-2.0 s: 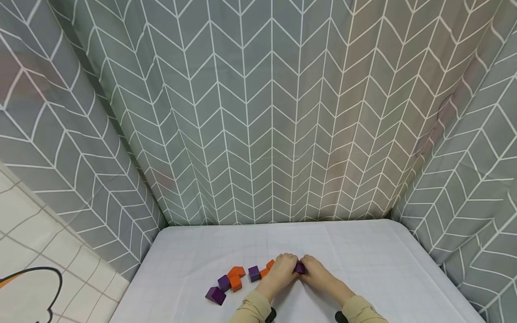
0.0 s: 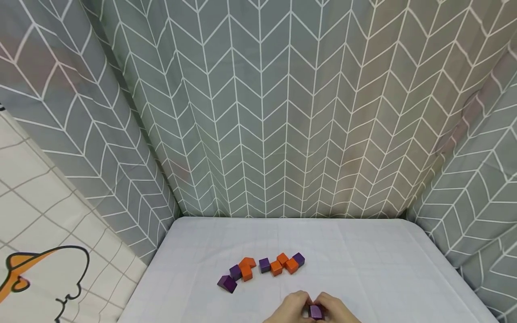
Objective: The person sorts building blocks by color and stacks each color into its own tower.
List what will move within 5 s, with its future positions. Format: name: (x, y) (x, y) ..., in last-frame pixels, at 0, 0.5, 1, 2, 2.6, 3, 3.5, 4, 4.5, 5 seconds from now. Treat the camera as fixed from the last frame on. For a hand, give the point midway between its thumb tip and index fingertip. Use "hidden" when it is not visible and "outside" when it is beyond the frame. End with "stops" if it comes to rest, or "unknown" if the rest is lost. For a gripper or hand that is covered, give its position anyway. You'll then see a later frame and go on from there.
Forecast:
purple cube: (299, 259) (299, 259) (299, 259) (299, 259) (299, 259) (301, 259) (302, 259) (302, 260) (303, 257) (291, 233)
left hand: (318, 321) (318, 322) (327, 294) (308, 244) (300, 260) (299, 264) (299, 265) (298, 265) (300, 262) (290, 237)

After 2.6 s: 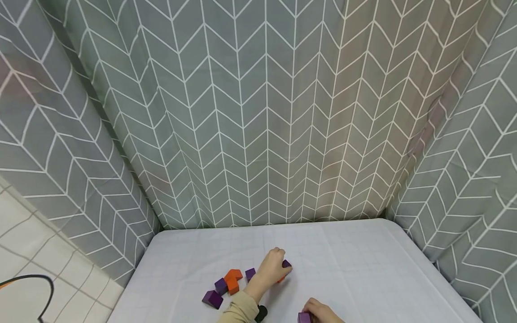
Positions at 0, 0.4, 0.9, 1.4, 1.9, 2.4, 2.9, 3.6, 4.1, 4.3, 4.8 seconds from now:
purple cube: (287, 265) (287, 265) (288, 266) (289, 266) (289, 263) (276, 239) (252, 245) (272, 305) (287, 321) (289, 322) (292, 322)
left hand: (286, 266) (286, 271) (286, 272) (285, 272) (287, 269) (276, 243) (254, 249) (276, 311) outside outside outside

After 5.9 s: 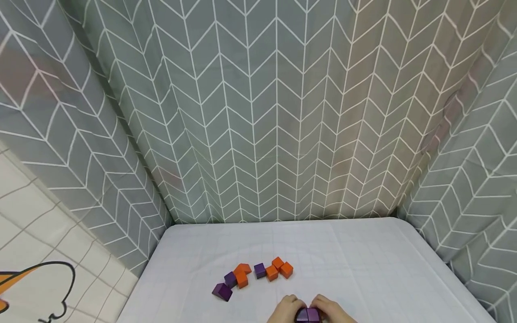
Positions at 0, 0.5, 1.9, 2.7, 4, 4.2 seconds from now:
purple cube: (230, 279) (230, 279) hidden (231, 277) (239, 256) (258, 256)
left hand: outside outside (240, 276) (231, 285) (240, 262) (259, 263)

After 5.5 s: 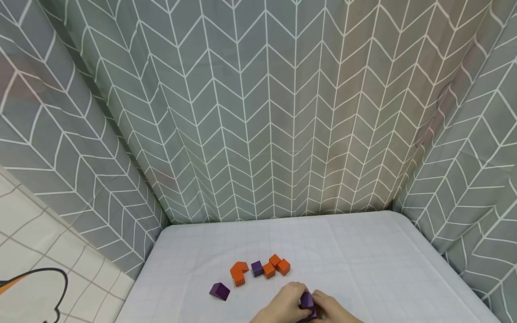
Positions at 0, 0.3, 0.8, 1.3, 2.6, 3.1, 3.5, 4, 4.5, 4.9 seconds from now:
purple cube: (257, 268) (257, 268) (257, 268) (257, 268) (259, 268) (255, 260) (275, 266) (295, 301) (299, 304) (300, 305)
left hand: (311, 312) (312, 317) (312, 318) (313, 317) (259, 274) (255, 265) (277, 272) (297, 311) (300, 314) (301, 314)

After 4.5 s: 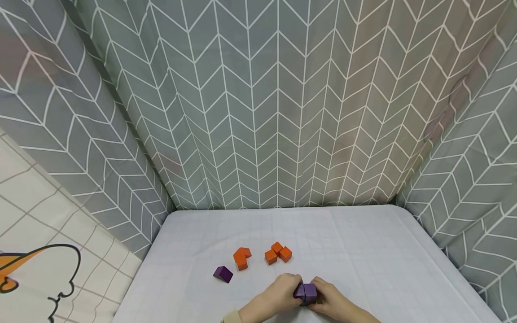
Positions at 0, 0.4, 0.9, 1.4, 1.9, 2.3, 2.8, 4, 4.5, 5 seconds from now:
purple triangular block: (223, 274) (223, 274) (223, 274) (223, 274) (224, 274) (225, 275) (226, 274) (303, 281) (305, 286) (305, 286)
left hand: (300, 300) (301, 300) (301, 299) (294, 286) (238, 269) (223, 278) (224, 277) (305, 286) (308, 293) (308, 291)

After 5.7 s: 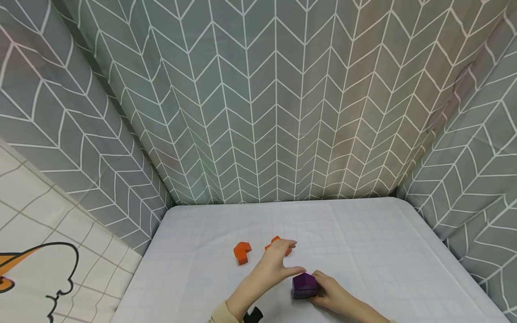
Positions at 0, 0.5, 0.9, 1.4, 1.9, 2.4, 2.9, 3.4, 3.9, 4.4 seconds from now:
orange cube: (285, 248) (285, 248) (285, 248) (285, 248) (285, 248) (286, 247) (286, 242) (276, 210) (253, 265) (234, 288)
left hand: (300, 259) (270, 249) (256, 253) (249, 251) (276, 245) (286, 251) (287, 245) (277, 216) (255, 268) (235, 292)
right hand: (306, 296) (306, 298) (305, 297) (316, 284) (295, 248) (286, 254) (287, 248) (277, 220) (253, 272) (233, 295)

